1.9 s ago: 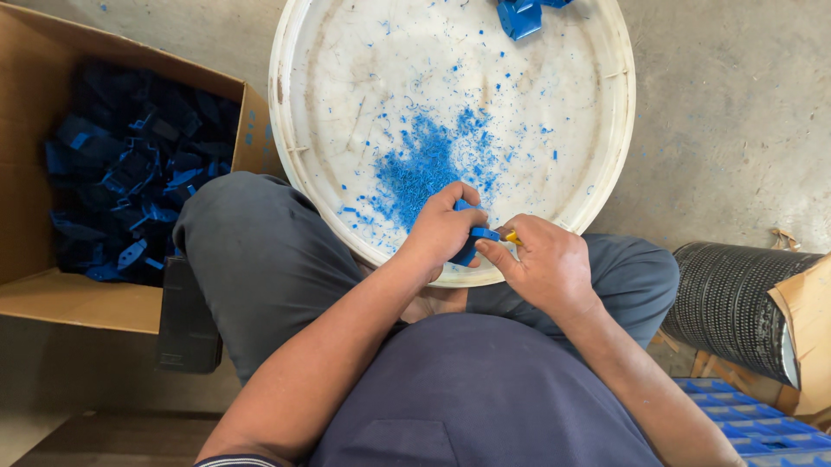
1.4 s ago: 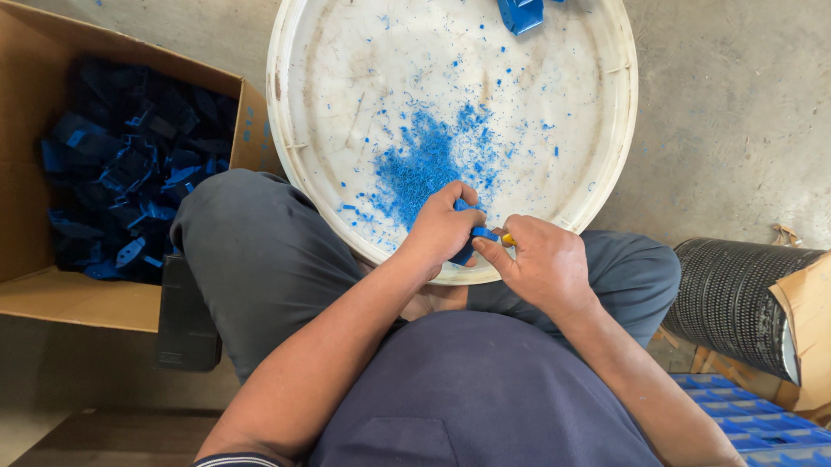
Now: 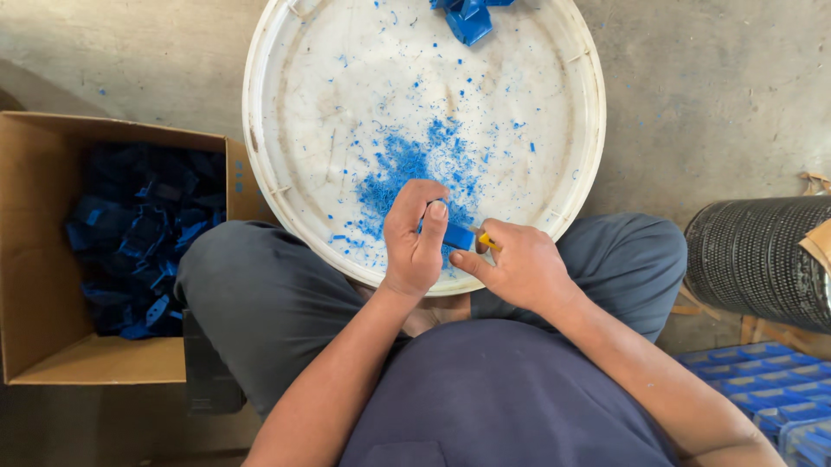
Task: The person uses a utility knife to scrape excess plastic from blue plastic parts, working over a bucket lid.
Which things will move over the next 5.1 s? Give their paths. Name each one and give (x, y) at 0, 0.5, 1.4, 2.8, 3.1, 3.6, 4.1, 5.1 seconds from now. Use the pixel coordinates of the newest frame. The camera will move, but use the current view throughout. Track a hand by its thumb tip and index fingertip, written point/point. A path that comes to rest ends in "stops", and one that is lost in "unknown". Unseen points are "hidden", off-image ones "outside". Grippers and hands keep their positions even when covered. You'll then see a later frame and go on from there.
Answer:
yellow utility knife: (487, 240) (489, 240) (494, 237) (486, 249) (490, 246) (492, 245) (491, 264) (494, 204)
blue plastic part: (449, 233) (458, 233) (441, 218) (439, 239) (430, 239) (429, 242) (432, 241) hidden
left hand: (440, 203)/(446, 198) (454, 213)/(452, 198) (409, 181)/(437, 193) (432, 191)/(431, 199) (417, 186)/(434, 192) (414, 185)/(442, 195) (413, 181)/(441, 191) (122, 112)/(127, 106)
right hand: (452, 260)/(487, 251) (456, 258)/(489, 248) (458, 252)/(472, 221) (452, 256)/(488, 255) (462, 260)/(476, 250) (451, 263)/(469, 231) (472, 254)/(466, 249) (489, 218)/(481, 194)

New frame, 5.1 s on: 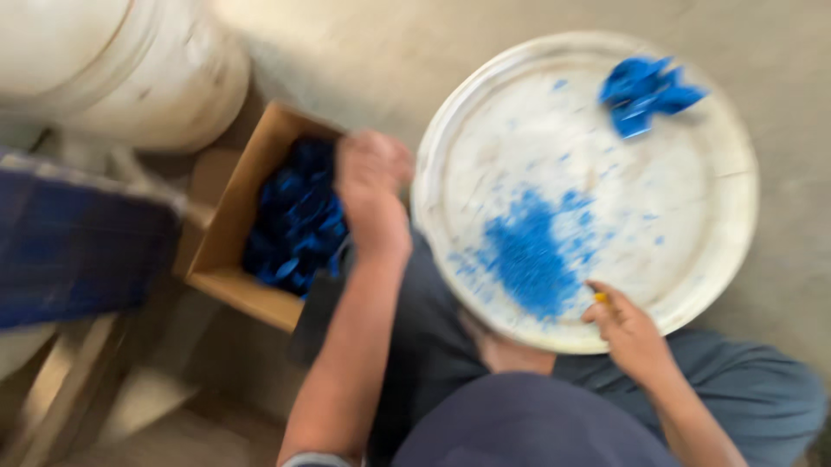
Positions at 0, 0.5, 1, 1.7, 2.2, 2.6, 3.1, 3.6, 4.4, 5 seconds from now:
yellow utility knife: (600, 297) (650, 200) (636, 173) (595, 273) (594, 278) (595, 278) (593, 281) (580, 279) (573, 283) (574, 284)
blue plastic part: (631, 118) (631, 118) (609, 154) (585, 247) (581, 237) (608, 232) (579, 242) (584, 251) (589, 257) (594, 263)
left hand: (384, 152)/(383, 149) (563, 247)/(548, 238) (567, 238)/(552, 232) (546, 220)/(557, 239) (573, 240)/(568, 245) (573, 237)/(580, 233) (550, 237)/(560, 221) (561, 242)/(562, 225) (561, 245)/(563, 229) (562, 246)/(563, 233)
right hand: (593, 308)/(588, 285) (627, 209)/(640, 189) (617, 182)/(637, 167) (597, 276)/(587, 262) (568, 277)/(576, 257) (573, 281)/(578, 257) (560, 292)/(576, 263) (529, 307)/(570, 278) (530, 306)/(569, 289) (533, 303)/(573, 291)

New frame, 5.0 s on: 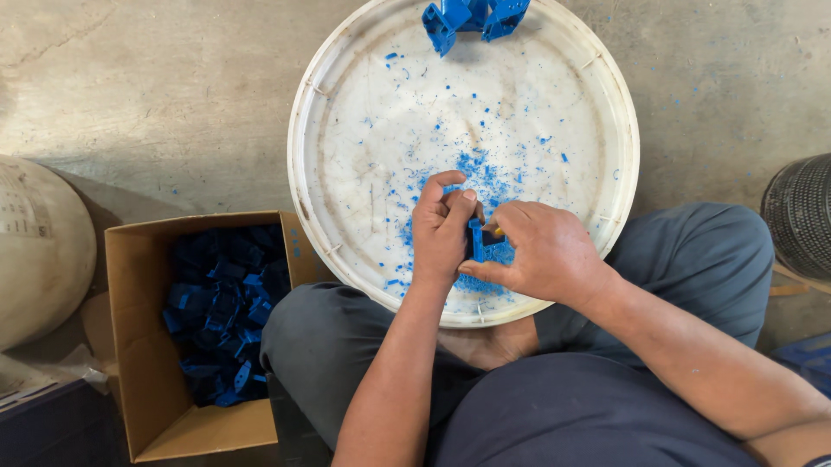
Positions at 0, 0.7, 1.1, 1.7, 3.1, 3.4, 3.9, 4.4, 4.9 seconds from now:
yellow utility knife: (497, 232) (496, 233) (498, 235) (496, 234) (492, 238) (493, 243) (493, 240) (492, 251) (496, 249)
right hand: (466, 274)/(500, 239) (464, 278)/(497, 238) (465, 276)/(502, 243) (465, 274)/(503, 240) (461, 267)/(498, 243) (461, 267)/(495, 250) stops

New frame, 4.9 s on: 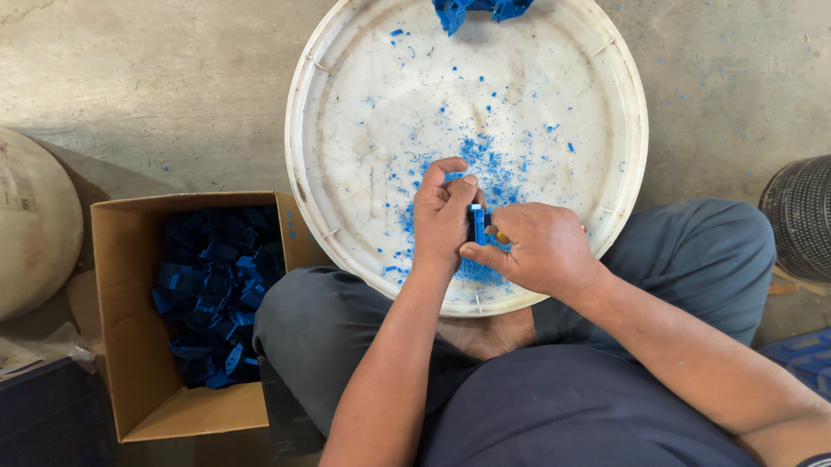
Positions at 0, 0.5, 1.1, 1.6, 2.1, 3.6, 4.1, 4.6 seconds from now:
yellow utility knife: (500, 236) (497, 238) (500, 232) (517, 215) (513, 225) (511, 235) (521, 195) (517, 194)
blue plastic part: (476, 224) (477, 226) (475, 219) (483, 214) (491, 226) (489, 222) (486, 204) (487, 209)
left hand: (472, 180)/(468, 168) (473, 181)/(469, 168) (466, 177)/(460, 167) (465, 173)/(480, 182) (497, 187)/(491, 209) (490, 185)/(484, 208) (475, 171)/(482, 188) (476, 174)/(476, 198)
right hand: (463, 256)/(504, 240) (464, 256)/(502, 243) (469, 246)/(499, 237) (485, 233)/(508, 222) (484, 259)/(526, 238) (481, 248)/(523, 244) (485, 220)/(511, 196) (479, 246)/(512, 198)

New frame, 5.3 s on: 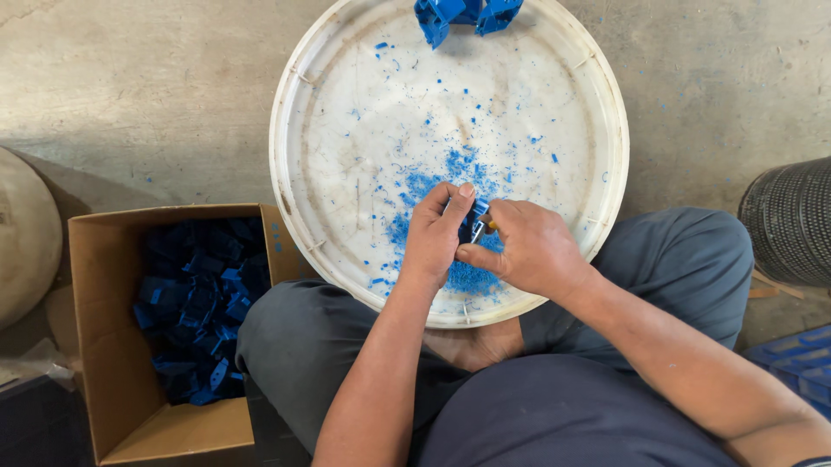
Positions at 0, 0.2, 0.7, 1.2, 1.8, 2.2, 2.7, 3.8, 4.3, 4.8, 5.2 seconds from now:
yellow utility knife: (490, 224) (491, 222) (500, 234) (498, 216) (495, 223) (486, 226) (473, 231) (522, 222) (498, 198) (499, 211) (493, 214)
blue plastic part: (474, 222) (473, 222) (475, 221) (467, 203) (469, 202) (461, 220) (459, 217) (465, 214) (462, 218) (468, 216) (470, 216)
left hand: (467, 188)/(468, 209) (467, 190)/(469, 210) (471, 194)/(469, 212) (458, 209)/(458, 208) (462, 215)/(458, 212) (444, 183)/(449, 196) (441, 177)/(442, 192) (444, 176)/(444, 189) (438, 172)/(446, 181) (464, 175)/(468, 195) (465, 176)/(468, 201)
right hand: (457, 257)/(497, 229) (459, 260)/(496, 228) (469, 249)/(504, 248) (464, 237)/(497, 227) (465, 230)/(501, 237) (484, 230)/(488, 237) (475, 235)/(473, 223) (470, 236)/(473, 214) (498, 204)/(487, 194) (467, 251)/(488, 210) (461, 256)/(491, 217)

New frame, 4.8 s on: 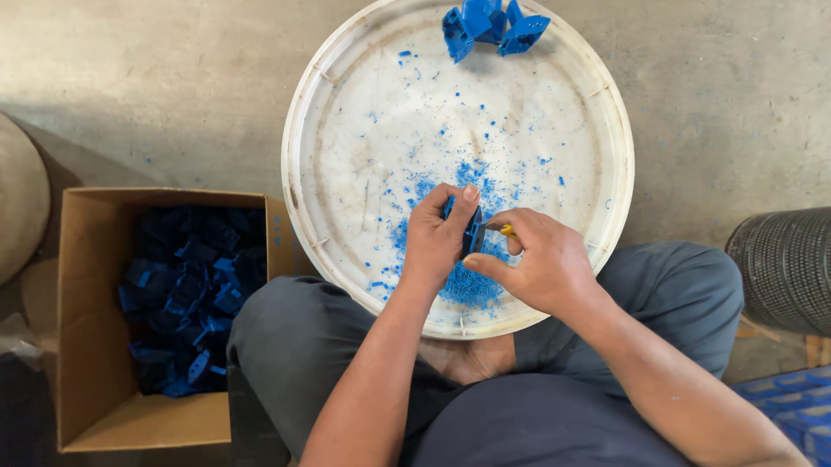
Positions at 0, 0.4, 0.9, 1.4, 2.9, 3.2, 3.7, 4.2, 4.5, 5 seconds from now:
yellow utility knife: (505, 230) (499, 232) (496, 234) (493, 236) (488, 237) (487, 247) (487, 247) (520, 254) (492, 240) (485, 247)
blue plastic part: (473, 231) (475, 232) (476, 234) (476, 237) (467, 229) (467, 228) (468, 229) (463, 227) (459, 218) (458, 219)
left hand: (475, 190)/(475, 211) (475, 192)/(473, 217) (475, 191)/(475, 217) (478, 192)/(475, 219) (460, 183)/(463, 211) (461, 183)/(463, 212) (461, 183)/(464, 211) (454, 183)/(458, 207) (427, 183)/(442, 198) (425, 184)/(442, 199)
right hand: (470, 266)/(493, 228) (463, 271)/(495, 235) (463, 269)/(496, 236) (460, 273)/(494, 238) (458, 273)/(495, 244) (457, 270)/(490, 251) (454, 269)/(489, 251) (454, 266)/(489, 261) (459, 252)/(494, 254) (457, 249)/(491, 263)

